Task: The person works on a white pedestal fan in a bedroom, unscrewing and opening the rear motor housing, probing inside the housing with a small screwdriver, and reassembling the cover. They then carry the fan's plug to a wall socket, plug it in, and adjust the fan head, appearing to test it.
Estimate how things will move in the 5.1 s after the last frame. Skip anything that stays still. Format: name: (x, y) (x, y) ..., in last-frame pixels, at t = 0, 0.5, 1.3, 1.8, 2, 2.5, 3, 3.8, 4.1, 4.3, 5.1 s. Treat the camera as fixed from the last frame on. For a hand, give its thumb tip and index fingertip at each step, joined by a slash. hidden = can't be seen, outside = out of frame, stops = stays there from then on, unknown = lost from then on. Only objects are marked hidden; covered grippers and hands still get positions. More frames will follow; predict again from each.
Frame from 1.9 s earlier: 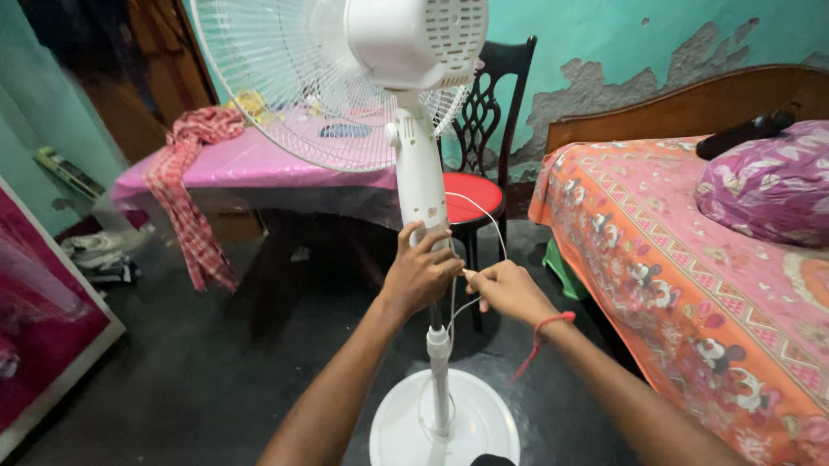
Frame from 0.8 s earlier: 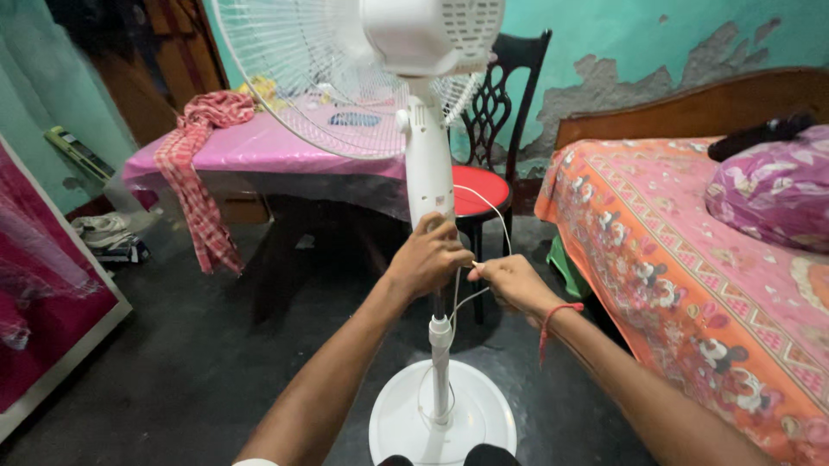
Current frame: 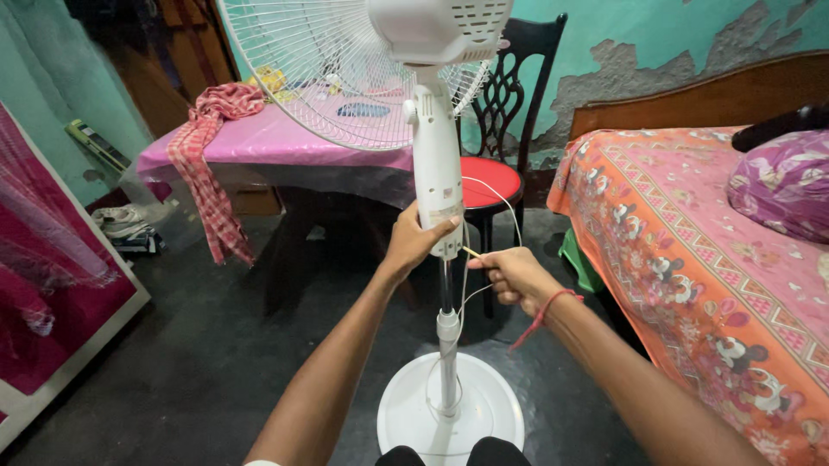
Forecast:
white pedestal fan: (437, 155) (436, 156) (435, 157) (433, 153) (433, 154) (434, 153) (434, 153) (435, 150) (434, 150) (433, 150) (432, 133)
small blue-handled screwdriver: (481, 258) (477, 259) (479, 257) (472, 253) (474, 250) (483, 255) (495, 256) (489, 253) (506, 243) (514, 208) (505, 201)
left hand: (456, 220)/(446, 205) (457, 221)/(445, 202) (453, 221)/(444, 204) (451, 224)/(438, 204) (447, 237)/(422, 198) (464, 252)/(467, 246) (473, 254)/(481, 247) (464, 250)/(460, 216) (447, 191)/(413, 160) (455, 196)/(445, 178) (445, 187)/(446, 170)
right hand: (485, 259)/(473, 266) (480, 261)/(474, 264) (477, 261)/(472, 267) (481, 266)/(484, 262) (484, 266)/(485, 259) (482, 257)/(490, 278) (497, 262)/(502, 268) (490, 255)/(494, 262) (510, 243)/(509, 245) (518, 209)/(513, 209) (505, 200)/(503, 204)

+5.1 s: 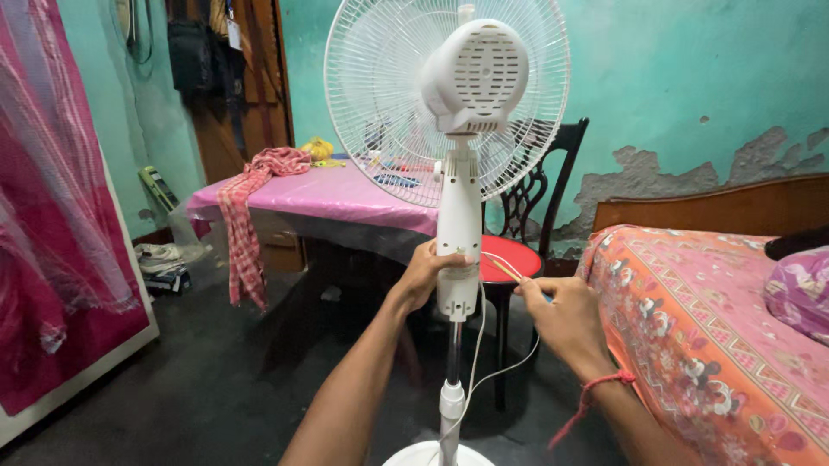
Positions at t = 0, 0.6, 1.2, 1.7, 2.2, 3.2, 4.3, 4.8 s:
small blue-handled screwdriver: (525, 281) (516, 275) (505, 266) (502, 263) (500, 255) (503, 268) (485, 254) (490, 253)
left hand: (466, 261)/(468, 246) (469, 261)/(470, 248) (475, 260)/(463, 237) (493, 258)/(494, 254) (492, 258)/(497, 246) (455, 269)/(449, 227) (484, 259)/(486, 246) (488, 259)/(493, 234)
right hand: (524, 279)/(522, 284) (514, 273)/(517, 284) (496, 266)/(506, 275) (494, 264)/(521, 275) (506, 271)/(509, 263) (496, 267)/(511, 272) (480, 257)/(508, 265) (493, 256)/(518, 263)

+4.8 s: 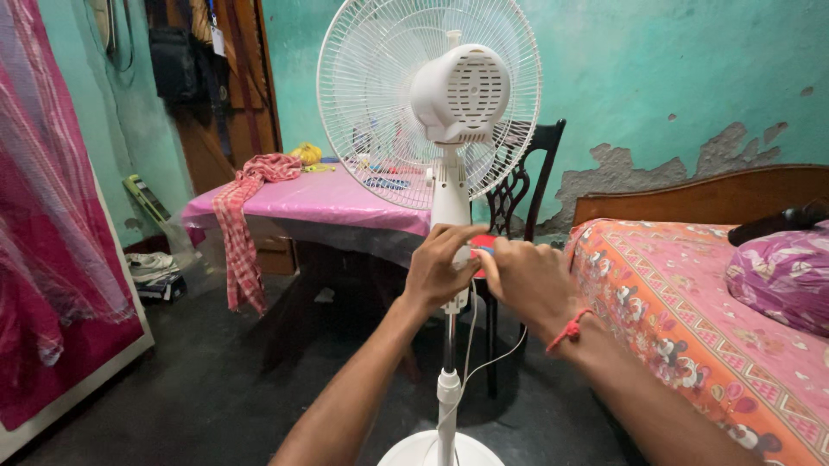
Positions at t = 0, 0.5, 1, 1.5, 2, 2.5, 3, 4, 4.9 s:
small blue-handled screwdriver: (478, 252) (485, 252) (480, 259) (470, 250) (482, 254) (487, 247) (496, 252) (523, 213) (598, 253)
left hand: (477, 257)/(480, 235) (478, 260)/(487, 242) (473, 256)/(476, 246) (475, 256)/(476, 242) (469, 264)/(485, 240) (475, 256)/(480, 242) (451, 260)/(426, 220) (465, 235)/(438, 219) (468, 216)/(467, 188)
right hand: (481, 255)/(504, 260) (487, 266)/(502, 260) (476, 271)/(492, 256) (470, 257)/(507, 271) (481, 264)/(500, 261) (484, 264)/(496, 250) (490, 249)/(515, 266) (564, 202)/(555, 207) (588, 253)/(589, 251)

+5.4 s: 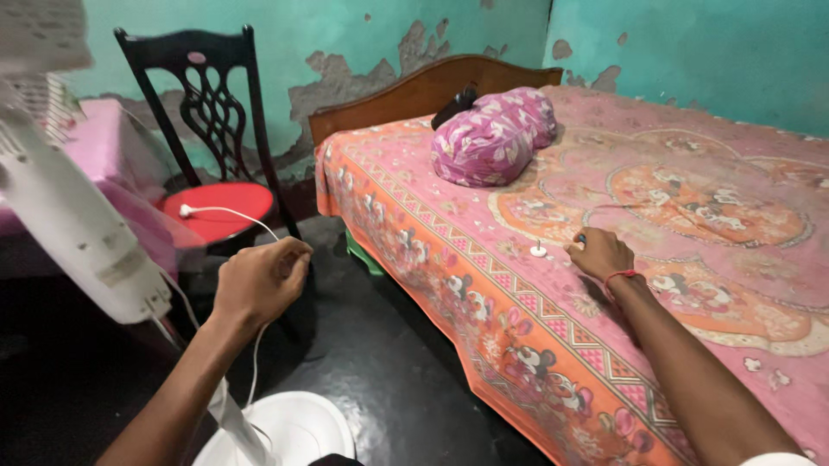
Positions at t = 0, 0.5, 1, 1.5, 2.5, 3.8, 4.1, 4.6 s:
white pedestal fan: (67, 220) (67, 220) (67, 220) outside (12, 221) outside outside outside
small blue-handled screwdriver: (582, 239) (585, 268) hidden hidden hidden hidden hidden hidden
white screw knob: (538, 250) (497, 242) (219, 305) (168, 304) (143, 300) (132, 308) stops
left hand: (302, 260)/(304, 249) (257, 288)/(259, 281) (47, 326)/(0, 308) (105, 312)/(86, 298) (99, 300)/(38, 292) (127, 327)/(76, 290) (80, 305)/(4, 270) (94, 286)/(16, 259)
right hand: (565, 249)/(573, 238) (487, 240)/(487, 240) (222, 287)/(209, 296) (156, 307)/(147, 293) (144, 314)/(146, 285) (132, 301)/(147, 298) (133, 302)/(150, 306) (127, 297)/(161, 317)

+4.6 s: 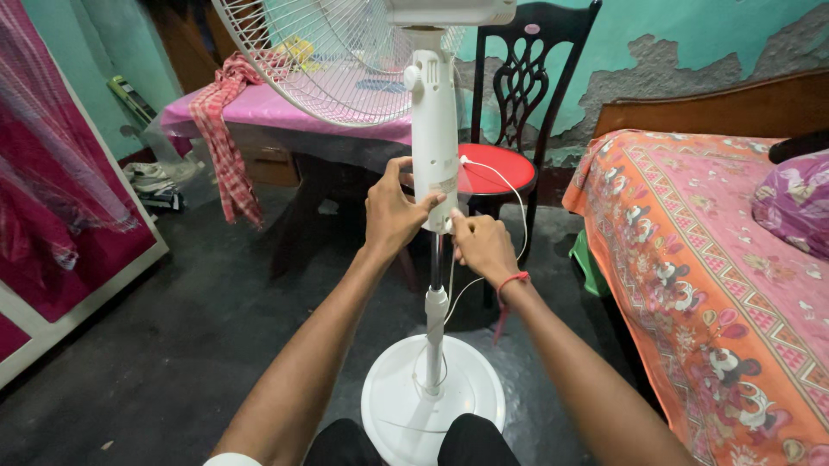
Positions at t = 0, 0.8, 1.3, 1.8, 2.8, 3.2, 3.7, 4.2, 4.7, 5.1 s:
right hand: (451, 214)/(459, 239) (448, 216)/(463, 228) (455, 211)/(464, 240) (450, 221)/(463, 225) (453, 212)/(463, 230) (451, 217)/(461, 221) (460, 214)/(464, 230) (460, 209)/(465, 224) (450, 225)/(464, 217) (458, 219)/(467, 226)

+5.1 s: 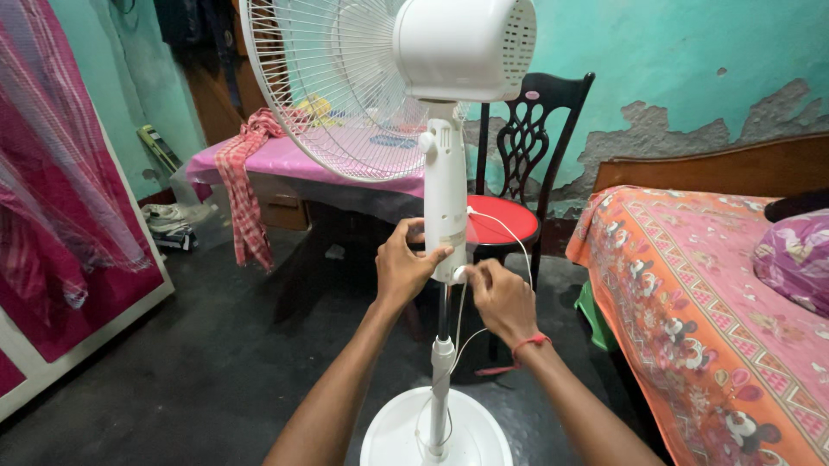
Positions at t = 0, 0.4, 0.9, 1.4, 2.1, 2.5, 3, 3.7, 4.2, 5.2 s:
white pedestal fan: (446, 190) (445, 190) (445, 191) (445, 190) (446, 188) (445, 190) (445, 190) (445, 191) (446, 195) (446, 245)
left hand: (450, 250)/(422, 223) (450, 250)/(423, 224) (449, 252)/(424, 225) (450, 250)/(424, 223) (449, 250)/(423, 224) (449, 250)/(423, 225) (450, 252)/(423, 226) (446, 250)/(421, 226) (447, 254)/(423, 231) (204, 266)/(216, 278)
right hand: (467, 272)/(475, 279) (465, 268)/(473, 280) (459, 274)/(471, 269) (459, 269)/(471, 279) (451, 280)/(473, 275) (465, 266)/(475, 282) (454, 268)/(461, 283) (442, 279)/(468, 264) (447, 269)/(455, 288) (557, 260)/(551, 267)

